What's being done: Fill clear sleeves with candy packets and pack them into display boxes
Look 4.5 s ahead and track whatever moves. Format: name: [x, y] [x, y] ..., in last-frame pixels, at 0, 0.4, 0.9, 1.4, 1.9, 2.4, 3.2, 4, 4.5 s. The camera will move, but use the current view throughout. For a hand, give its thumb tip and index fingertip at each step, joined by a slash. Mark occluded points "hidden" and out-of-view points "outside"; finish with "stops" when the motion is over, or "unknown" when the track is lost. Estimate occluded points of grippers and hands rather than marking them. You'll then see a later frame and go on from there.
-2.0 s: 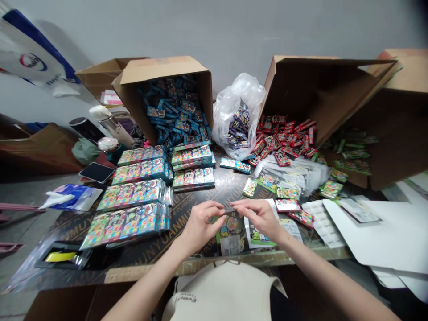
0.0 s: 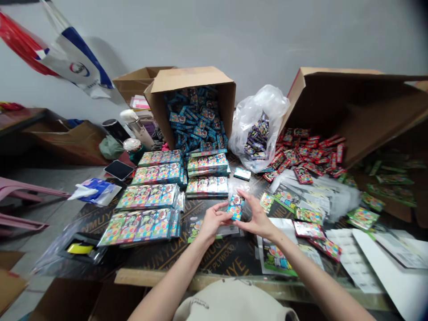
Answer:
clear sleeve with printed card: [211, 228] [211, 228] [218, 224] [226, 223] [235, 224] [244, 235] [243, 240] [225, 229] [227, 230]
blue candy packet: [235, 207] [237, 212] [248, 214] [255, 226] hidden hidden hidden hidden hidden
left hand: [234, 214]/[229, 205] [236, 221]/[231, 207] [222, 240]/[225, 208] [228, 238]/[231, 202] [240, 242]/[234, 201] [243, 257]/[237, 213] [241, 262]/[238, 219] [229, 246]/[229, 218] [234, 251]/[233, 218]
right hand: [239, 220]/[240, 191] [241, 223]/[243, 197] [250, 222]/[246, 202] [258, 240]/[252, 209] [255, 238]/[260, 213] [262, 228]/[263, 210] [257, 232]/[255, 217] [256, 155]/[256, 153] [262, 161]/[264, 150]

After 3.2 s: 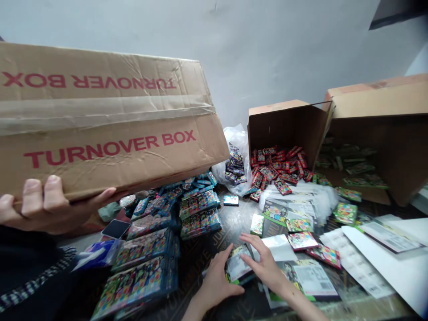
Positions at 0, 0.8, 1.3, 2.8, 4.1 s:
clear sleeve with printed card: [233, 267] [223, 264] [222, 263] [221, 260] [218, 257]
purple candy packet: hidden [233, 177] [235, 176] [250, 244] hidden
left hand: [241, 297]/[231, 247] [231, 284]/[226, 250] [234, 287]/[228, 249] [230, 277]/[225, 238] [224, 267]/[224, 239]
right hand: [243, 254]/[240, 239] [235, 181]/[235, 178] [239, 184]/[238, 175] [253, 258]/[246, 229] [280, 188]/[285, 177]

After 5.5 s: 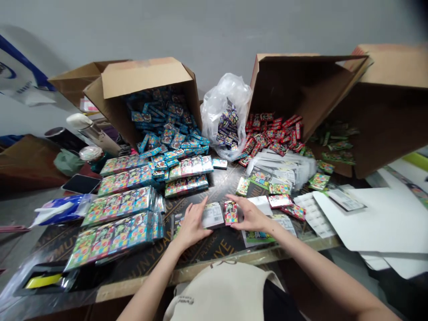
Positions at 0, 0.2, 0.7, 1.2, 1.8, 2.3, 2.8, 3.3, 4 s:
clear sleeve with printed card: [199, 218] [203, 218] [199, 219] [196, 223] [199, 217] [210, 212] [221, 228] [222, 227] [224, 226]
green candy packet: [243, 186] [243, 186] [241, 185] [221, 211] [232, 199] [219, 187] hidden hidden hidden
left hand: [211, 231]/[210, 200] [211, 230]/[209, 198] [215, 222]/[211, 197] [218, 211]/[213, 217] [209, 230]/[205, 198] [212, 210]/[202, 192] [205, 203]/[209, 205] [214, 201]/[212, 200] [217, 206]/[223, 205]
right hand: [234, 223]/[229, 196] [230, 228]/[228, 194] [238, 194]/[238, 170] [229, 220]/[226, 189] [234, 212]/[231, 190] [232, 191]/[237, 177] [227, 194]/[230, 184] [228, 196]/[226, 196] [246, 195]/[242, 187]

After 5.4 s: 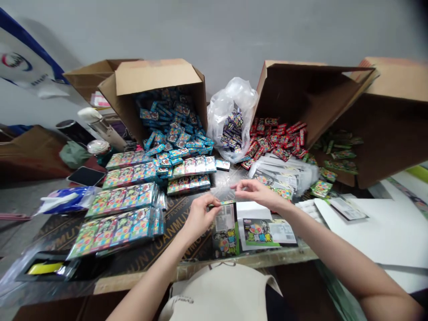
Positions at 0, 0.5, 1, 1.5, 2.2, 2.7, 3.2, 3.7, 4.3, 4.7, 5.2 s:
clear sleeve with printed card: [225, 229] [224, 230] [215, 224] [204, 223] [214, 227] [217, 228] [217, 232] stops
left hand: [220, 208]/[221, 209] [223, 208]/[219, 209] [200, 205]/[202, 201] [217, 243]/[225, 223] [206, 206]/[204, 201] [211, 202]/[207, 202] [214, 206]/[209, 208] [215, 215]/[213, 217] [211, 215]/[213, 218] [214, 215]/[211, 217] [219, 219]/[214, 211]
right hand: [237, 195]/[241, 197] [217, 204]/[224, 203] [261, 195]/[261, 193] [264, 202]/[264, 203] [264, 202]/[261, 202] [264, 202]/[262, 205] [234, 200]/[235, 184] [228, 210]/[227, 196] [226, 196]/[228, 196] [211, 209]/[217, 210] [214, 203]/[216, 194]

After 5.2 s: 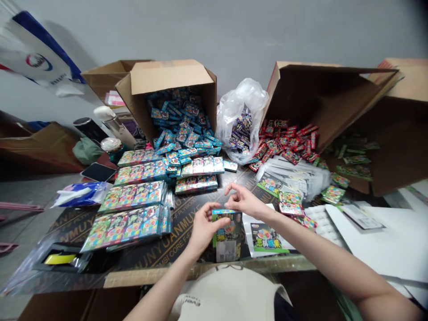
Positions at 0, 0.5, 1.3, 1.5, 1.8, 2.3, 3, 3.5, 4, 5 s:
clear sleeve with printed card: [227, 235] [199, 185] stops
clear sleeve with printed card: [278, 187] [278, 187] [277, 171] [265, 151] [224, 205] [220, 228] [227, 218] [227, 207] [233, 219] [230, 233]
left hand: [229, 221]/[223, 212] [212, 193]/[219, 181] [229, 215]/[231, 205] [214, 194]/[217, 182] [212, 195]/[235, 195] [225, 224]/[234, 209] [223, 213]/[221, 226] [220, 214]/[221, 214] [224, 208]/[225, 202] [221, 214]/[226, 210]
right hand: [225, 205]/[226, 195] [252, 197]/[250, 192] [279, 167]/[280, 167] [276, 157]/[277, 157] [235, 188]/[239, 190] [229, 214]/[235, 206] [230, 201]/[227, 199] [230, 222]/[227, 215] [234, 208]/[231, 200] [240, 208]/[235, 204]

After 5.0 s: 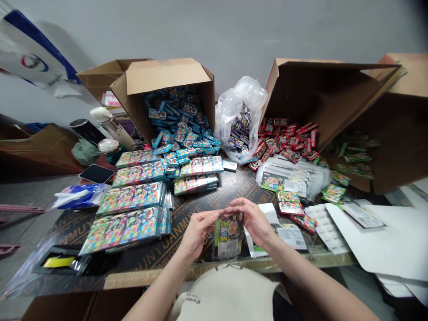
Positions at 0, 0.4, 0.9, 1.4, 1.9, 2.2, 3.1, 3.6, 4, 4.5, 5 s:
clear sleeve with printed card: [228, 235] [229, 235] [227, 235] [221, 234] [214, 213] [216, 212] [209, 214] [209, 218] [211, 212] [203, 214] [203, 215]
blue candy packet: [229, 165] [229, 165] [229, 165] [229, 165] [230, 164] [234, 176] [245, 202] [243, 207] [241, 207] hidden hidden
left hand: [219, 215]/[225, 211] [223, 224]/[227, 218] [224, 211]/[223, 213] [210, 214]/[211, 215] [195, 213]/[194, 212] [217, 206]/[216, 193] [221, 226]/[222, 196] [223, 228]/[222, 203] [221, 225]/[218, 193] [216, 225]/[214, 196] [215, 227]/[214, 199]
right hand: [239, 208]/[234, 205] [243, 216]/[234, 211] [233, 211]/[230, 211] [234, 238]/[232, 212] [232, 173]/[231, 163] [235, 177]/[237, 178] [244, 217]/[243, 192] [243, 221]/[241, 197] [242, 225]/[239, 193] [238, 155]/[239, 144] [242, 142]/[240, 141]

